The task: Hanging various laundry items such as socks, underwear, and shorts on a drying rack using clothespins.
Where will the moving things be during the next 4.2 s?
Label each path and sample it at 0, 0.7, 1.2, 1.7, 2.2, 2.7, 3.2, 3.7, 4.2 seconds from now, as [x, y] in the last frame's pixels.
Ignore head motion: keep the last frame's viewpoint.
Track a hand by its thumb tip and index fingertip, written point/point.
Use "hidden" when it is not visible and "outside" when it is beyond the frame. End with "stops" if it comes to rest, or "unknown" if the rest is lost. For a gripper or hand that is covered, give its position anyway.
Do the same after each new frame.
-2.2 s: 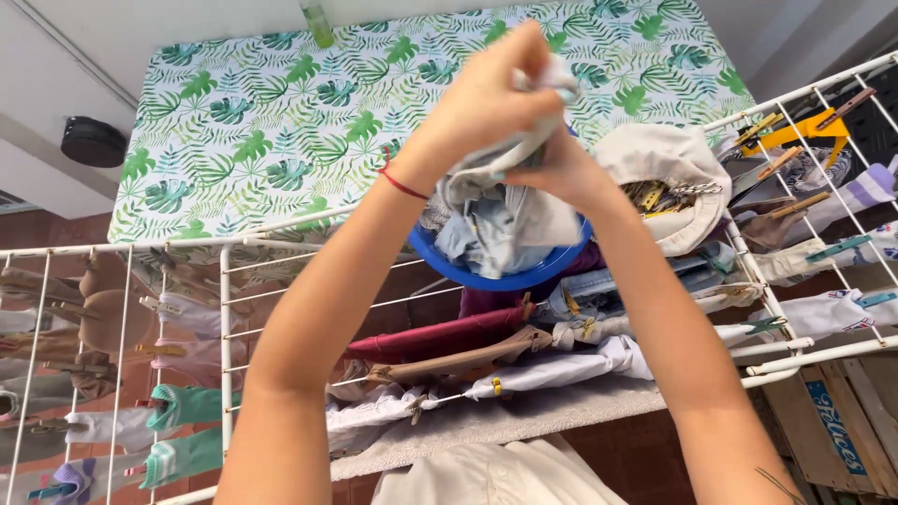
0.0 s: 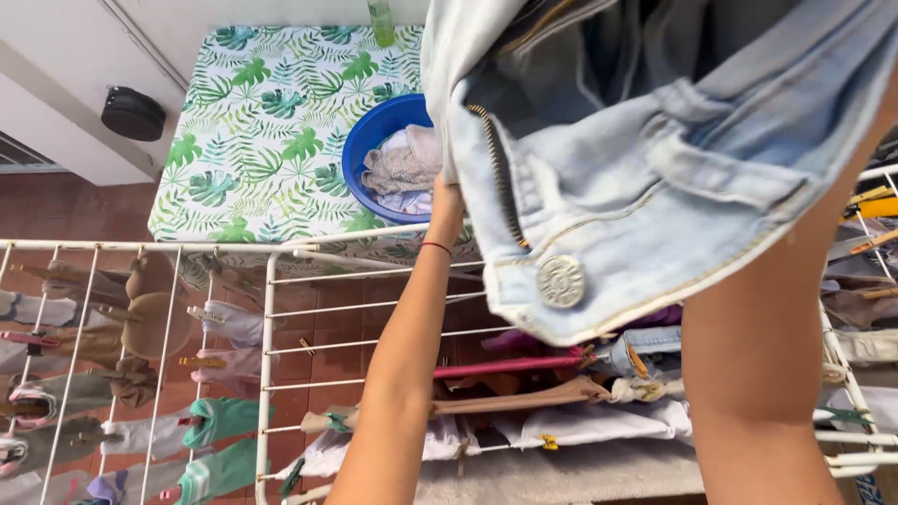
light blue denim jeans: [631, 161] [511, 249] [526, 294] [550, 249] [427, 261] [392, 302] [476, 303] [475, 309] [422, 325]
left hand: [497, 217]/[471, 164] [418, 287]/[418, 265] [428, 323]/[435, 321] [317, 303]/[329, 301] [330, 371]/[340, 348] [349, 350]/[346, 353] [314, 360]/[326, 348] [322, 338]/[325, 339] [341, 370]/[329, 323]
right hand: [664, 44]/outside [582, 213]/[593, 179] [558, 275]/[564, 267] [685, 205]/[683, 195] [464, 228]/[452, 188] [418, 269]/[410, 259] [518, 269]/[508, 255] [517, 271]/[509, 252] [427, 301]/[421, 269]

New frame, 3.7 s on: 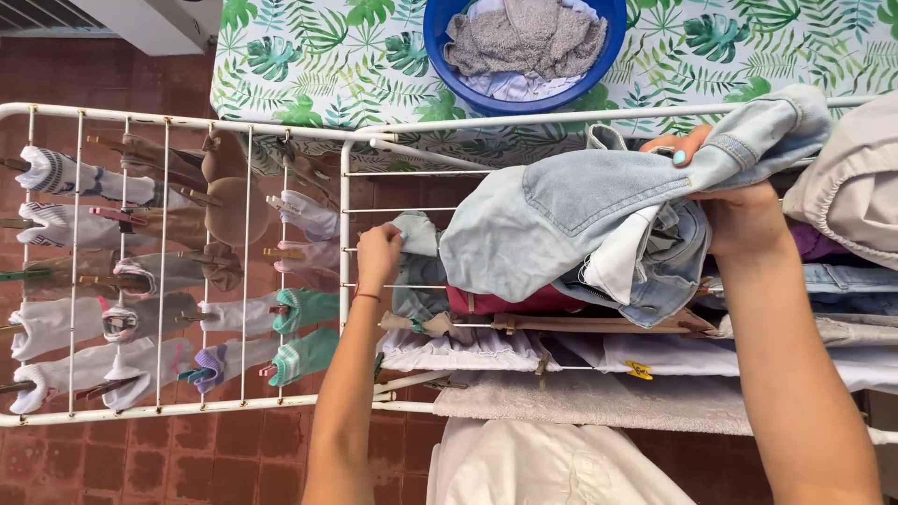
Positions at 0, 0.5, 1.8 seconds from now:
light blue denim jeans: [589, 224] [560, 246] [570, 242]
left hand: [399, 237]/[401, 237] [440, 280]/[424, 227] [383, 282]/[385, 206]
right hand: [693, 187]/[685, 160] [574, 218]/[565, 175] [815, 163]/[777, 134]

